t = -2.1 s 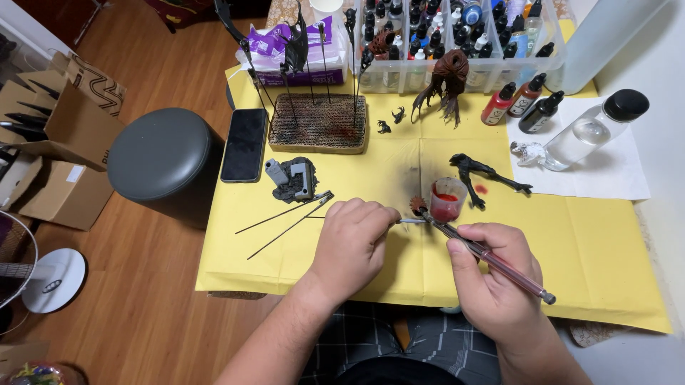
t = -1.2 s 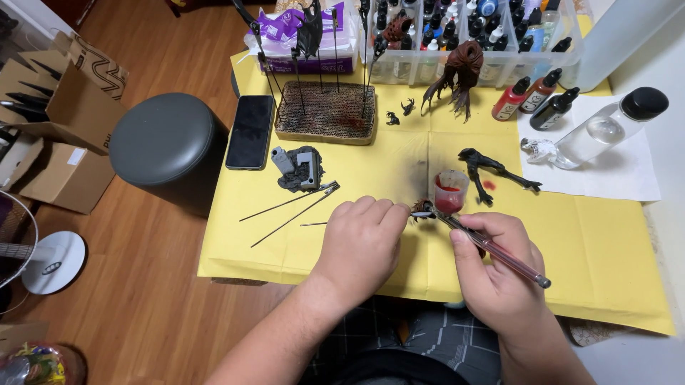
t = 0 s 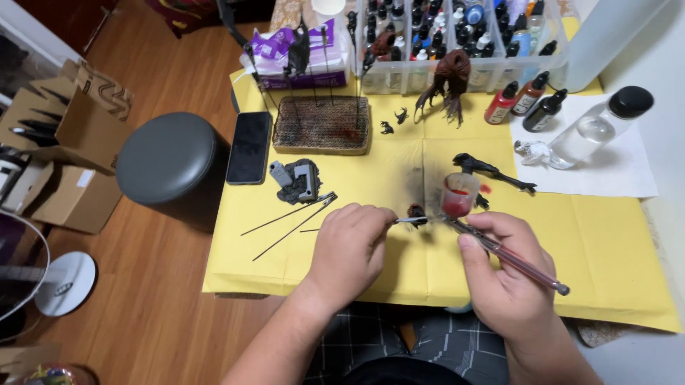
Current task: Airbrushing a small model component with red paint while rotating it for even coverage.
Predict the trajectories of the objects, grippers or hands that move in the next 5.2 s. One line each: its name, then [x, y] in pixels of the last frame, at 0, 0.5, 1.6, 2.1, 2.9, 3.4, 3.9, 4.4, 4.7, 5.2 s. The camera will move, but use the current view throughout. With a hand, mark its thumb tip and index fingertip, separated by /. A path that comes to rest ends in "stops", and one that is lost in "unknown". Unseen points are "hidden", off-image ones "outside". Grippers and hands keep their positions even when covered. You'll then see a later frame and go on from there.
airbrush with red paint cup: [492, 246] [480, 246] [492, 255] [484, 255] [498, 246] [450, 232] [443, 229] [446, 229] [441, 230] [542, 262]
small red-brown model part on a clip stick: [416, 215] [419, 219] [406, 209] [407, 213] [404, 202] [398, 204] [397, 204] [397, 204] [396, 204] [423, 207]
left hand: [376, 234]/[393, 222] [375, 235]/[394, 227] [374, 211]/[383, 214] [375, 213]/[384, 218] [386, 215]/[389, 221] [388, 221]/[395, 220] [388, 219]/[397, 219] [388, 219]/[396, 220] [387, 219]/[397, 219] [395, 209]/[403, 219]
right hand: [469, 239]/[475, 220] [459, 242]/[466, 225] [471, 250]/[475, 230] [463, 252]/[466, 231] [484, 244]/[492, 225] [440, 225]/[440, 213] [432, 221]/[435, 212] [433, 221]/[440, 213] [426, 222]/[431, 212] [521, 254]/[540, 240]

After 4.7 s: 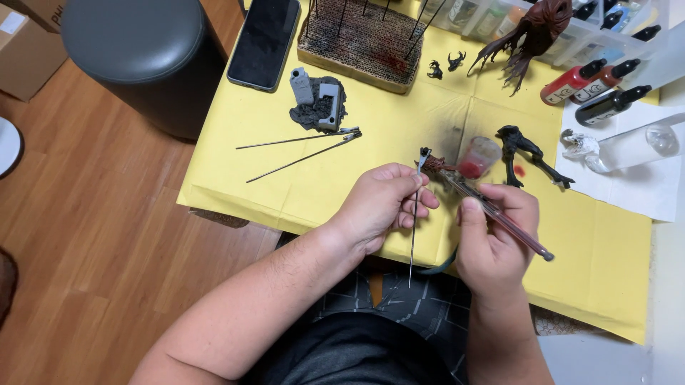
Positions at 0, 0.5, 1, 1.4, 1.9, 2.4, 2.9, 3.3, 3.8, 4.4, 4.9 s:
airbrush with red paint cup: [489, 209] [605, 272] [588, 280] [574, 271] [569, 272] [565, 260] [551, 250] [545, 237] [508, 211] [488, 187] [487, 189]
small red-brown model part on a clip stick: [433, 165] [479, 178] [497, 173] [496, 175] [499, 174] [460, 154] [441, 158] [438, 165] stops
left hand: [418, 179]/[427, 182] [443, 172]/[450, 185] [475, 150]/[482, 163] [479, 152]/[483, 165] [479, 150]/[482, 165] [458, 184]/[464, 188] [436, 186]/[441, 190] [442, 198]/[443, 201] [437, 194]/[442, 196] stops
right hand: [473, 196]/[485, 186] [585, 258]/[609, 249] [561, 262]/[582, 246] [551, 258]/[574, 246] [541, 260]/[569, 251] [552, 251]/[569, 237] [534, 242]/[549, 225] [521, 224]/[539, 204] [489, 203]/[499, 185] [470, 181]/[480, 167] [467, 183]/[481, 168]

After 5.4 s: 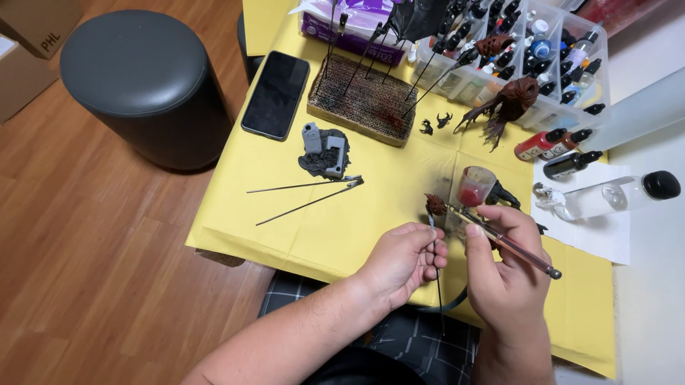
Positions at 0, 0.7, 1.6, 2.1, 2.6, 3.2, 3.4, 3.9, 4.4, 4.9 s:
airbrush with red paint cup: [495, 235] [494, 233] [501, 246] [496, 247] [488, 246] [548, 301] [558, 305] [565, 293] [559, 293] [579, 292]
small red-brown model part on a clip stick: [435, 204] [434, 204] [431, 207] [430, 205] [432, 204] [448, 220] [451, 218] [494, 184] [495, 193] [494, 209]
left hand: [435, 233]/[441, 235] [435, 233]/[440, 234] [436, 233]/[438, 237] [436, 233]/[438, 236] [435, 234]/[438, 235] [440, 238]/[443, 244] [443, 238]/[444, 243] [467, 185]/[473, 190] [470, 187]/[481, 188] [454, 196]/[474, 191]
right hand: [477, 227]/[484, 211] [475, 225]/[487, 215] [484, 239]/[493, 223] [481, 241]/[490, 231] [473, 240]/[482, 227] [527, 288]/[536, 269] [537, 293]/[553, 277] [551, 284]/[562, 274] [546, 285]/[556, 274] [564, 285]/[574, 270]

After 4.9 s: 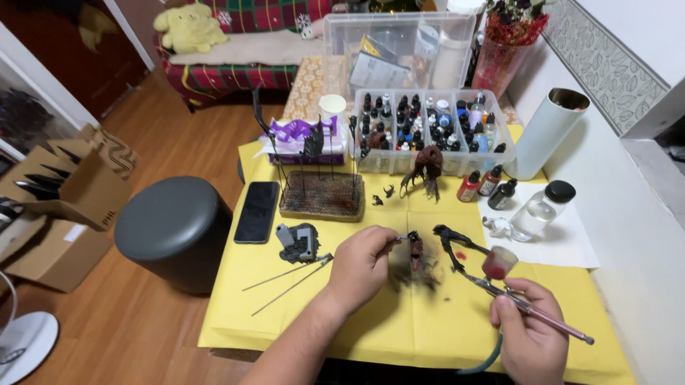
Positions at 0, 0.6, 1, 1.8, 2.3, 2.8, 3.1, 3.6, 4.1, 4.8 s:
airbrush with red paint cup: [517, 302] [476, 292] [475, 291] [492, 299] [496, 300] [496, 301] [497, 301] [489, 307] [469, 324] [476, 327]
small red-brown model part on a clip stick: [416, 250] [417, 265] [416, 265] [416, 260] [410, 254] [359, 176] [352, 153] [346, 147] [342, 153] [341, 172]
left hand: [382, 249]/[397, 241] [388, 265]/[401, 260] [389, 263]/[399, 260] [389, 258]/[401, 251] [378, 262]/[387, 257] [343, 193]/[349, 183] [337, 172]/[345, 167] [333, 163]/[343, 164] [332, 162]/[342, 164] [341, 180]/[351, 179]
right hand: [503, 299]/[506, 283] [460, 289]/[463, 275] [458, 288]/[465, 276] [476, 295]/[481, 280] [484, 294]/[489, 284] [485, 295]/[490, 286] [483, 294]/[489, 284] [474, 301]/[479, 292] [459, 314]/[447, 308] [460, 314]/[454, 310]

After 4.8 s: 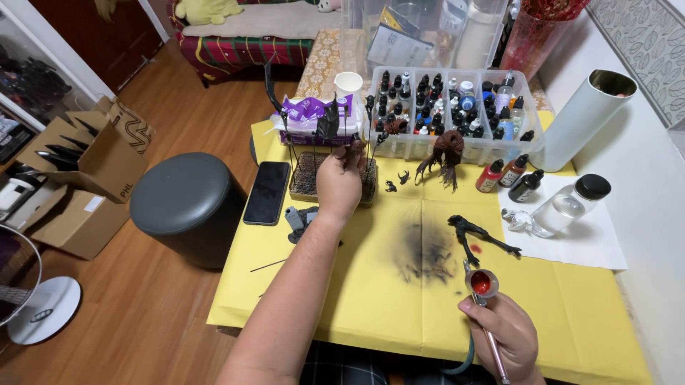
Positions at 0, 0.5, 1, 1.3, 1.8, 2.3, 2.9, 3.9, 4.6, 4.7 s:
airbrush with red paint cup: [487, 321] [485, 310] [487, 308] [485, 305] [485, 307] [484, 330] [490, 320] stops
left hand: [353, 161]/[364, 161] [354, 165]/[363, 168] [352, 186]/[359, 184] [352, 183]/[359, 187] [354, 183]/[359, 183] [385, 284]/[380, 293] [382, 295]/[384, 298] [391, 296]/[376, 305] [387, 295]/[389, 299] [384, 296]/[391, 298]
right hand: [470, 306]/[464, 302] [460, 303]/[463, 298] [464, 298]/[464, 298] [463, 299]/[463, 299] [464, 302]/[463, 297] [463, 324]/[459, 314] [474, 322]/[467, 315] [495, 333]/[478, 328] [475, 321]/[465, 319] [474, 320]/[463, 320]

